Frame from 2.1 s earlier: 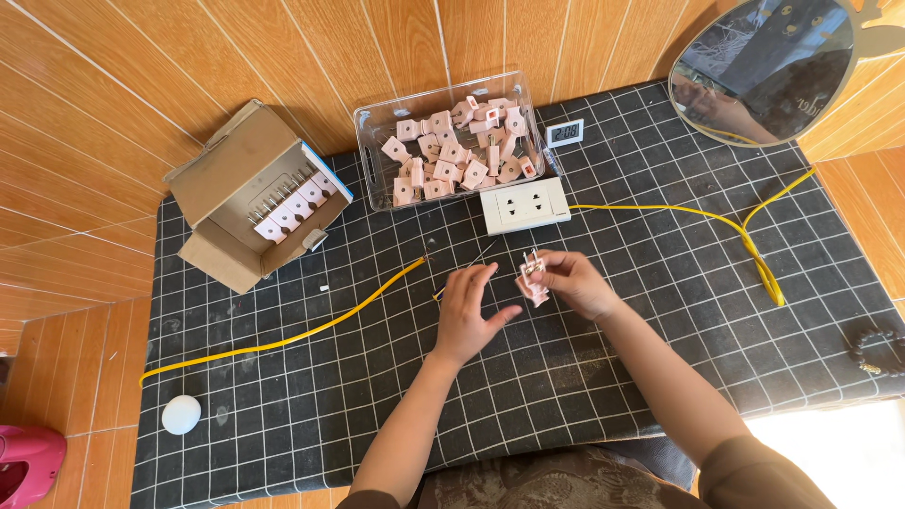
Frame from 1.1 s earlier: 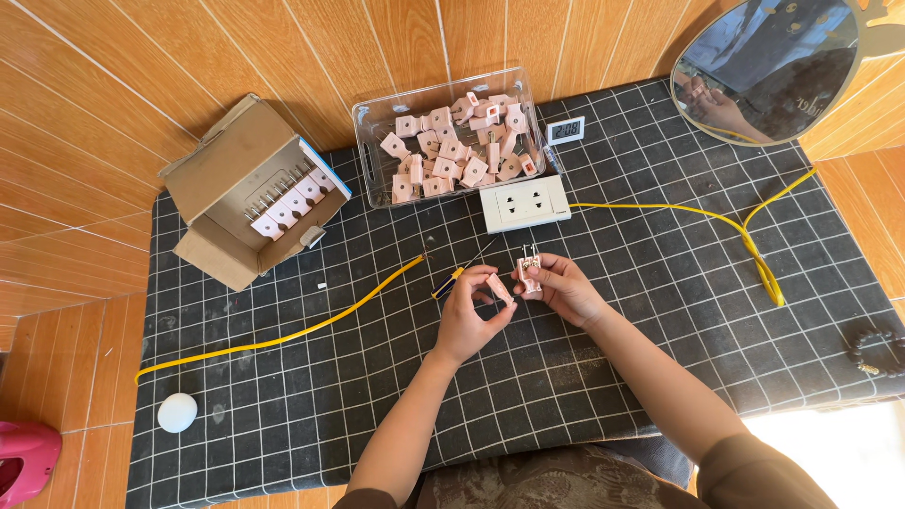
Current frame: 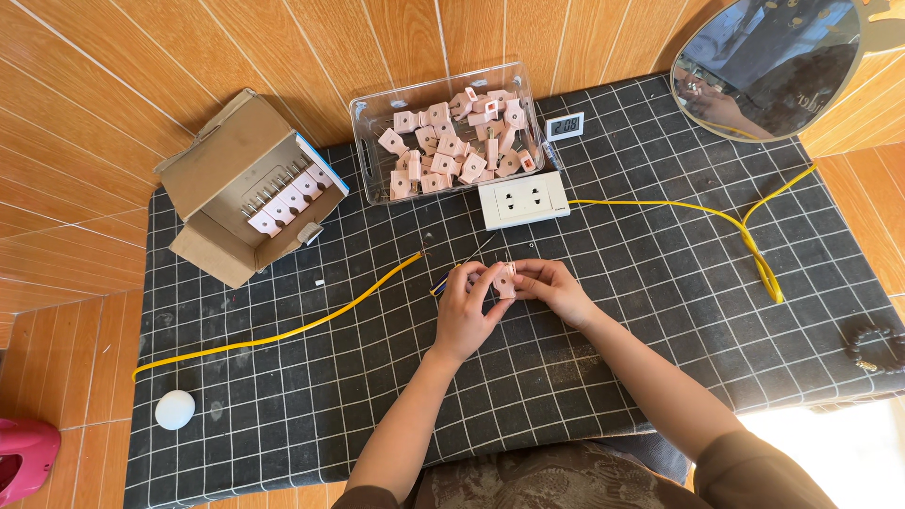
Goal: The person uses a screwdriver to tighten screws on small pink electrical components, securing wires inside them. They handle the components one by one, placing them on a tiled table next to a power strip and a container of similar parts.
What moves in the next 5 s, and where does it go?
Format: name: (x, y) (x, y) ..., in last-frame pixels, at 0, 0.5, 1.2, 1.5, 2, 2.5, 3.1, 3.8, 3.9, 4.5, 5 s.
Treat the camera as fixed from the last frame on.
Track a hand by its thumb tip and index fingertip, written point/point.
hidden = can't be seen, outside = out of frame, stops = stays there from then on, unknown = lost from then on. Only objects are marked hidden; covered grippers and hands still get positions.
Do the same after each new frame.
pink two-pin plug: (505, 281) (504, 280) (481, 280) (483, 281) (485, 281) (486, 282) (490, 281) (497, 285) stops
left hand: (509, 296)/(501, 266) (500, 287)/(489, 274) (475, 273)/(475, 283) (480, 274)/(479, 284) (481, 275)/(481, 285) (482, 276)/(483, 286) (488, 277)/(486, 284) stops
right hand: (512, 275)/(498, 267) (503, 293)/(495, 273) (504, 293)/(490, 278) (513, 285)/(502, 275) (515, 276)/(512, 269) (515, 277)/(518, 270) (516, 272)/(513, 270) (508, 278)/(504, 277) stops

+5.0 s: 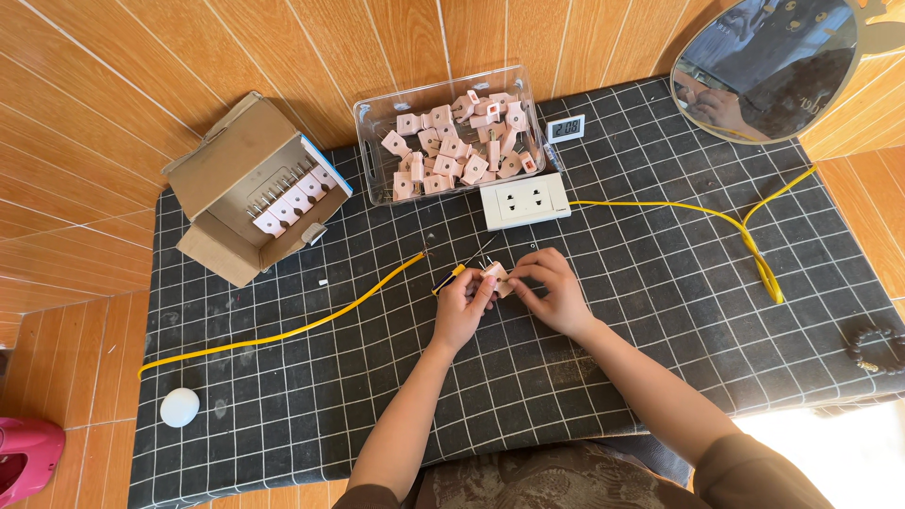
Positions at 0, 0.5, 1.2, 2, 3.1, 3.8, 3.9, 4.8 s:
pink two-pin plug: (498, 279) (499, 281) (500, 282) (500, 284) (506, 282) (548, 237) (549, 236) (543, 241)
yellow and black screwdriver: (458, 269) (458, 269) (458, 269) (458, 269) (460, 263) (477, 274) (480, 275) (485, 285)
left hand: (492, 278)/(494, 285) (498, 281)/(497, 286) (500, 282)/(500, 287) (495, 282)/(498, 287) (486, 282)/(486, 285) (483, 281)/(474, 273) (484, 281)/(478, 273) (492, 289)/(491, 280)
right hand: (511, 279)/(511, 277) (507, 279)/(510, 266) (503, 283)/(498, 269) (533, 261)/(535, 260) (507, 294)/(501, 282) (545, 246)/(547, 237) (546, 247)/(548, 238) (539, 254)/(545, 243)

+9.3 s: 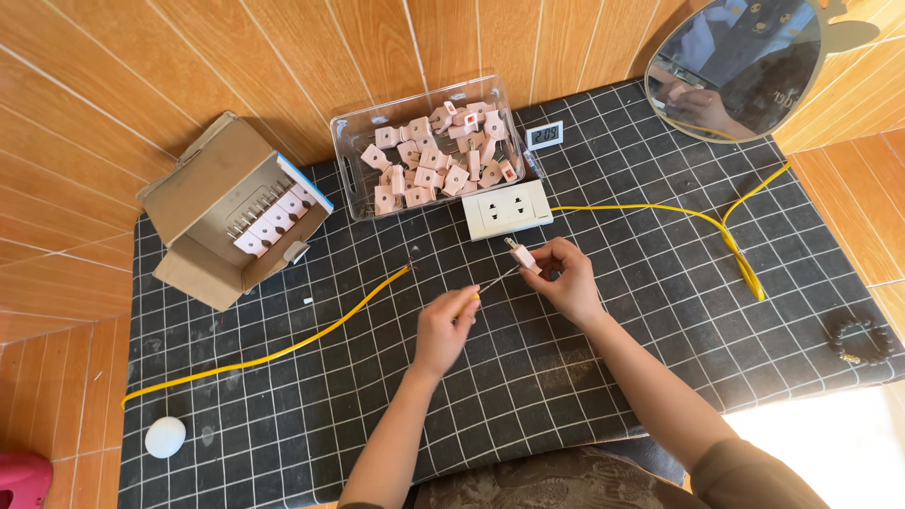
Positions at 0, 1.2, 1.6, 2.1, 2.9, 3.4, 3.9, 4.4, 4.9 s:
pink two-pin plug: (525, 257) (349, 271) hidden hidden (232, 264) stops
pink two-pin plug: (383, 198) (383, 198) (383, 198) (383, 198) hidden hidden (501, 287) (550, 240) (541, 246)
left hand: (478, 303)/(482, 288) (333, 274)/(332, 276) (236, 246)/(234, 247) (225, 236)/(222, 237) (386, 194)/(388, 193) (383, 191)/(373, 177) (484, 290)/(484, 277) (457, 289)/(465, 279) (478, 298)/(478, 288)
right hand: (522, 271)/(533, 256) (492, 319)/(487, 299) (487, 323)/(482, 312) (488, 322)/(483, 313) (491, 317)/(485, 311) (494, 309)/(487, 303) (505, 289)/(494, 276) (567, 234)/(545, 229) (556, 245)/(534, 234)

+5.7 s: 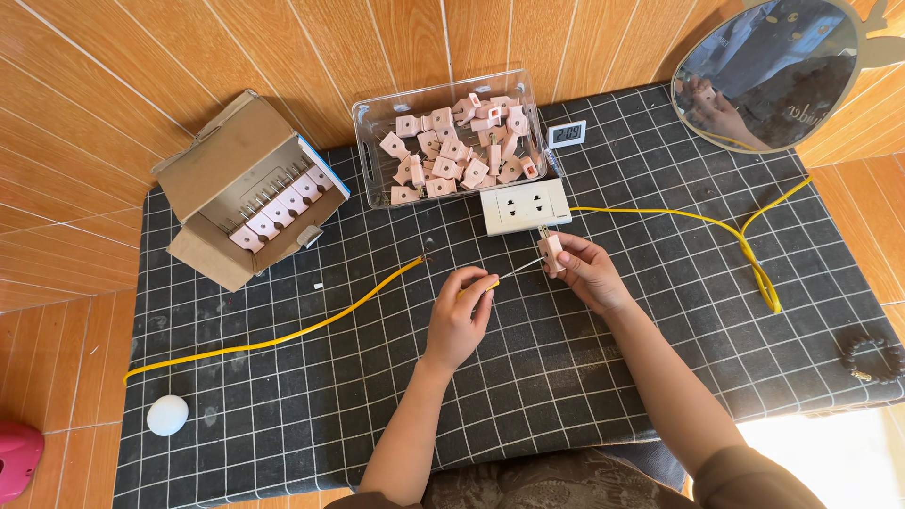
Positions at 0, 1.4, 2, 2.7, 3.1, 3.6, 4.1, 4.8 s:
right hand: (559, 254)/(548, 236) (548, 270)/(550, 236) (546, 266)/(548, 237) (552, 256)/(550, 229) (572, 246)/(551, 233) (563, 254)/(545, 238) (555, 258)/(548, 235) (552, 263)/(548, 235)

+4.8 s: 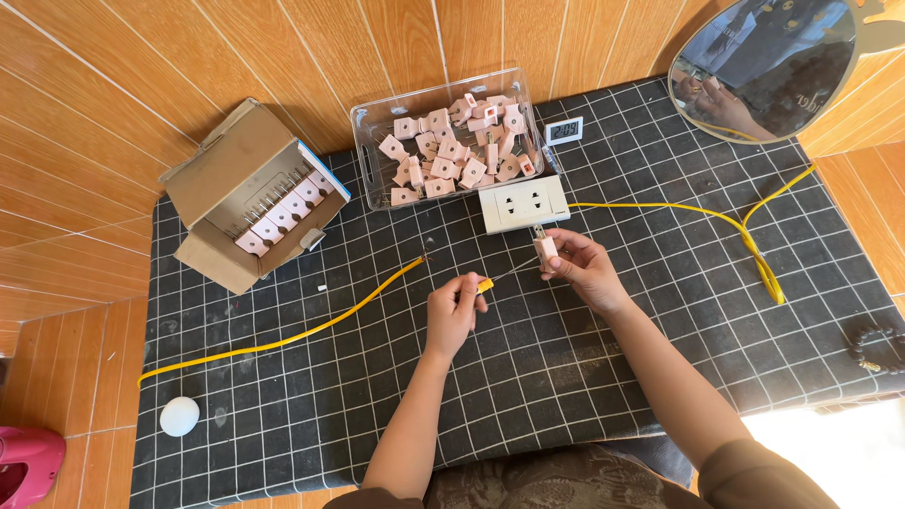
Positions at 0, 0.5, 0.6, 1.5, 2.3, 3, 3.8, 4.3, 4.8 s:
pink two-pin plug: (546, 252) (546, 250) (546, 251) (541, 255) (544, 253) (543, 253) (544, 256) (542, 262) (530, 266)
left hand: (473, 276)/(488, 282) (490, 288)/(488, 269) (486, 287)/(490, 276) (470, 275)/(483, 282) (478, 280)/(483, 273) stops
right hand: (550, 259)/(546, 232) (550, 258)/(547, 231) (549, 258)/(546, 230) (542, 264)/(539, 236) (545, 262)/(542, 235) (545, 260)/(540, 236) (543, 264)/(540, 239) (534, 276)/(541, 250) (539, 271)/(544, 247)

